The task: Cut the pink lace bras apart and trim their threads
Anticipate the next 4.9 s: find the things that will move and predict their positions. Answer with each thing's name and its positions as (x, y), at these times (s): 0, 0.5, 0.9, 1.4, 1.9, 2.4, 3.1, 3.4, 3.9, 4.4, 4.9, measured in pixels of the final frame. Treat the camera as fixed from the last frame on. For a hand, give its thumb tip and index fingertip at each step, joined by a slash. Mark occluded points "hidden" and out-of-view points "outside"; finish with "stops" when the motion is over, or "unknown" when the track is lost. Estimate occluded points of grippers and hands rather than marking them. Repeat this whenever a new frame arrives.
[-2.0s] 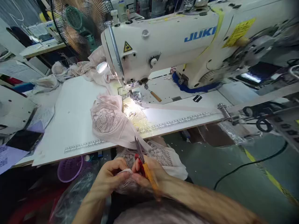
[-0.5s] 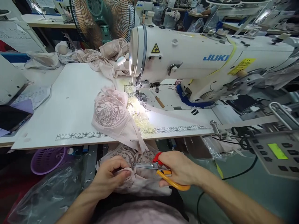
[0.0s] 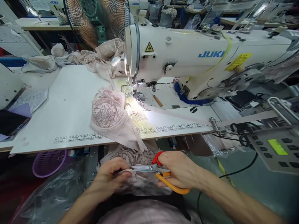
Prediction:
scissors with red and orange handles: (159, 170) (160, 172) (161, 171) (160, 173) (162, 174) (162, 171) (165, 169) (166, 171) (166, 174) (166, 174) (153, 178)
pink lace bra: (138, 182) (139, 182) (141, 182) (142, 183) (142, 183) (142, 181) (145, 180) (145, 181) (146, 182) (145, 182) (134, 179)
left hand: (130, 170)/(129, 177) (131, 173)/(130, 180) (131, 172)/(130, 178) (134, 173)/(132, 178) (137, 176)/(132, 179) (134, 167)/(136, 172) (139, 168)/(136, 169) (140, 168)/(137, 170) (140, 169)/(137, 171) (139, 169)/(136, 171) (136, 163)/(130, 165)
right hand: (154, 188)/(162, 170) (154, 185)/(161, 168) (156, 182)/(164, 169) (157, 183)/(162, 170) (157, 187)/(164, 172) (158, 183)/(165, 171) (159, 181)/(173, 172) (162, 184)/(172, 174) (160, 186)/(173, 180) (162, 190)/(170, 178) (146, 187)/(150, 178)

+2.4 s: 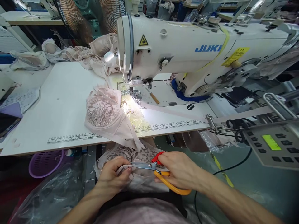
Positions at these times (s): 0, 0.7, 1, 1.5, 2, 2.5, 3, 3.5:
scissors with red and orange handles: (159, 169) (162, 167) (163, 169) (163, 172) (162, 172) (150, 176) (166, 168) (182, 161)
pink lace bra: (139, 180) (141, 179) (141, 180) (142, 181) (141, 181) (130, 178) (122, 177) (133, 178)
left hand: (130, 166)/(132, 171) (135, 167)/(132, 168) (136, 167)/(133, 169) (136, 168)/(134, 170) (135, 168)/(132, 170) (132, 162)/(126, 164) (91, 158)/(83, 163) (76, 170)/(69, 164)
right hand: (154, 181)/(162, 168) (156, 179)/(169, 169) (158, 182)/(168, 171) (157, 184)/(170, 177) (158, 188)/(166, 176) (143, 185)/(146, 176) unknown

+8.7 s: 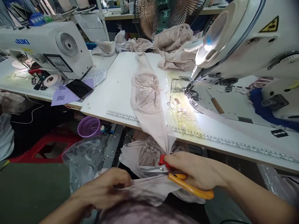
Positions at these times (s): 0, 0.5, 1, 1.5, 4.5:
scissors with red and orange handles: (171, 173) (179, 155) (171, 143) (167, 141) (175, 161)
pink lace bra: (147, 189) (172, 171) (185, 170) (180, 170) (169, 177)
left hand: (127, 195)/(121, 196) (149, 161)/(149, 162) (174, 155)/(159, 162) (163, 154)/(152, 158) (179, 167)/(166, 163)
right hand: (176, 180)/(174, 173) (180, 162)/(187, 157) (173, 155)/(183, 148) (169, 153)/(180, 147) (166, 170)/(171, 169)

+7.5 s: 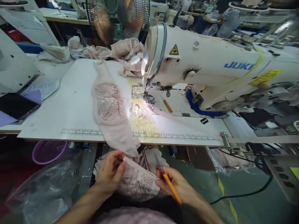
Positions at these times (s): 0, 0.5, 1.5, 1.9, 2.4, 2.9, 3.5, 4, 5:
scissors with red and orange handles: (166, 179) (167, 181) (160, 185) (154, 184) (152, 181) (150, 181) (161, 183) (164, 185) (169, 189)
pink lace bra: (138, 180) (137, 184) (137, 178) (145, 184) (143, 183) (141, 183) (137, 183) (139, 185) (138, 183)
left hand: (122, 161)/(121, 154) (126, 165)/(125, 163) (124, 165)/(127, 159) (148, 179)/(151, 186) (142, 178)/(151, 184) (141, 177)/(150, 184) (119, 165)/(120, 165) (129, 168)/(126, 160) (126, 164)/(124, 169)
right hand: (154, 183)/(161, 182) (154, 187)/(162, 185) (151, 191)/(165, 188) (151, 191)/(163, 190) (150, 188)/(162, 187) (152, 184)/(153, 185) (155, 183)/(166, 185) unknown

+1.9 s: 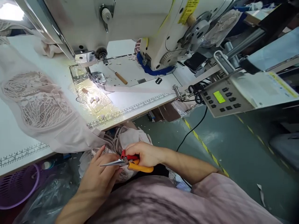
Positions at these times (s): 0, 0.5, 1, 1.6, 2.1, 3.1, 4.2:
scissors with red and orange handles: (128, 162) (126, 161) (124, 163) (135, 157) (137, 158) (142, 159) (127, 147)
pink lace bra: (118, 169) (116, 170) (113, 171) (112, 173) (112, 174) (112, 172) (122, 171)
left hand: (118, 164)/(122, 168) (114, 165)/(123, 166) (111, 166)/(121, 168) (87, 168)/(89, 166) (97, 166)/(92, 159) (91, 164)/(92, 169) (112, 158)/(111, 147)
right hand: (128, 169)/(136, 163) (127, 167)/(134, 162) (127, 164)/(126, 165) (130, 160)/(138, 157) unknown

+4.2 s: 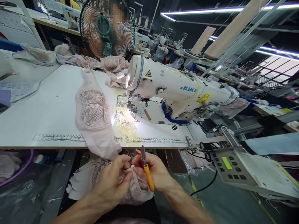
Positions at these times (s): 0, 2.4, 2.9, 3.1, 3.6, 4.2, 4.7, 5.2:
scissors with red and orange handles: (146, 167) hidden (163, 176) (165, 178) (161, 183) (153, 132) stops
pink lace bra: (135, 187) (109, 179) (112, 177) (115, 179) (114, 191) (117, 182) (96, 186) (92, 183)
left hand: (129, 171)/(131, 161) (92, 155)/(85, 154) unknown

